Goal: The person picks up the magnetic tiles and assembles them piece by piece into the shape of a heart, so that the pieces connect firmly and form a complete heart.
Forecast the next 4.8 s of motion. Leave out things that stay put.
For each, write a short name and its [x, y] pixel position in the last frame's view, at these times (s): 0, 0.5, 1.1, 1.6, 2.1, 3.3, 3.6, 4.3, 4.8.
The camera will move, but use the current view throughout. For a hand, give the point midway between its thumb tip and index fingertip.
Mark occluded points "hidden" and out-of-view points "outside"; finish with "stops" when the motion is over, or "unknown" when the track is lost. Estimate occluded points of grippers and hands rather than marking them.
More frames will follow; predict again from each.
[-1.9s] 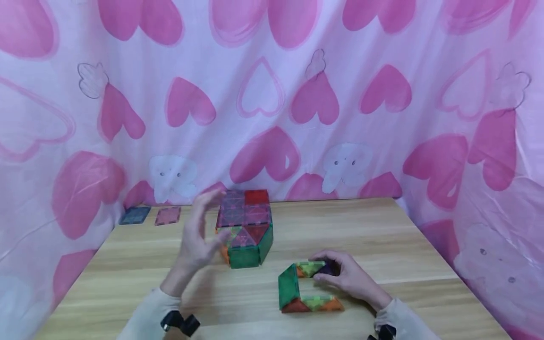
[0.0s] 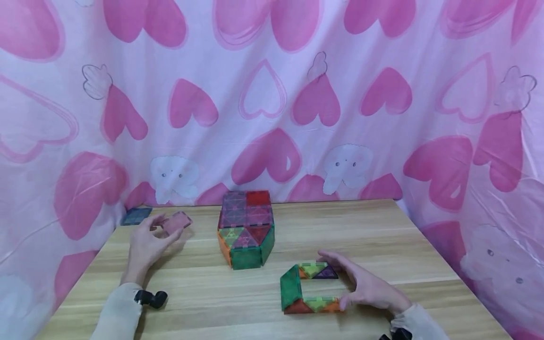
pink square magnetic tile: [177, 223] [197, 199] [306, 262] [316, 277] stops
blue square magnetic tile: [136, 216] [136, 216] [136, 216] [136, 216] [136, 216] [141, 215] [137, 215] [163, 227] [172, 237]
left hand: [171, 222] [193, 202] [302, 262] [317, 277] [312, 268] [149, 215] [148, 221] [161, 236] [165, 240]

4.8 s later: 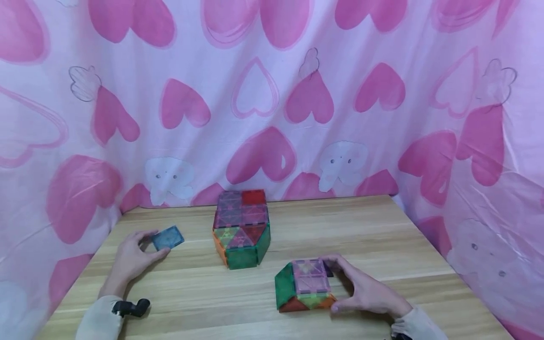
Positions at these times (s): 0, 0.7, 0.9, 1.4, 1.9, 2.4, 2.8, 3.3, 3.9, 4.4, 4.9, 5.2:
pink square magnetic tile: [311, 276] [311, 276] [311, 276] [311, 276] [311, 276] [311, 276] [311, 276] [309, 277] [312, 274] [319, 286] [324, 282] [334, 269]
blue square magnetic tile: [167, 239] [200, 209] [240, 223] [320, 262] [334, 278] [331, 279] [331, 280] [330, 280] [333, 272] [339, 268] [342, 262] [350, 249]
small trapezoid magnetic tile assembly: [307, 286] [307, 286] [307, 286] [307, 286] [307, 286] [307, 286] [307, 286] [312, 285] [310, 277] [315, 272] [317, 269] [325, 258]
left hand: [161, 241] [189, 210] [231, 223] [317, 258] [337, 273] [337, 283] [336, 283] [298, 282] [295, 279] [298, 279] [253, 219] [211, 211]
right hand: [327, 285] [327, 283] [326, 283] [326, 284] [328, 283] [327, 285] [325, 285] [325, 285] [327, 276] [328, 268] [336, 265] [346, 252]

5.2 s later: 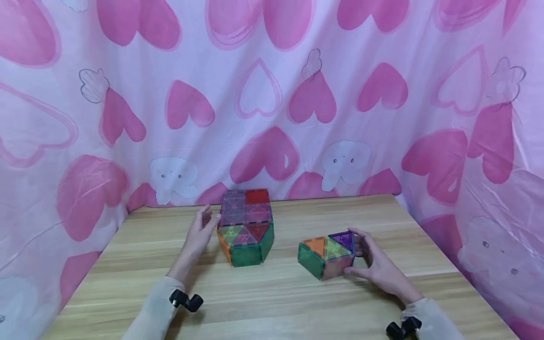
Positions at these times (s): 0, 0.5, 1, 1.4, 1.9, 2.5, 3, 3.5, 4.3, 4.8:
pink square magnetic tile: [337, 267] [338, 266] [342, 244] hidden hidden hidden hidden hidden hidden hidden
small trapezoid magnetic tile assembly: [327, 255] [328, 253] [326, 237] [321, 231] [303, 225] [306, 214] [290, 200] [276, 198] [253, 215] hidden
large multicolored magnetic tile assembly: [246, 226] [246, 226] [254, 233] [262, 240] [265, 243] [278, 247] [277, 237] [286, 234] [284, 241] hidden
left hand: [215, 210] [221, 217] [226, 224] [233, 230] [235, 236] [246, 240] [251, 246] [262, 258] [236, 234] unknown
right hand: [349, 251] [350, 248] [347, 248] [334, 239] [315, 233] [324, 236] [323, 234] [323, 238] [317, 232] unknown

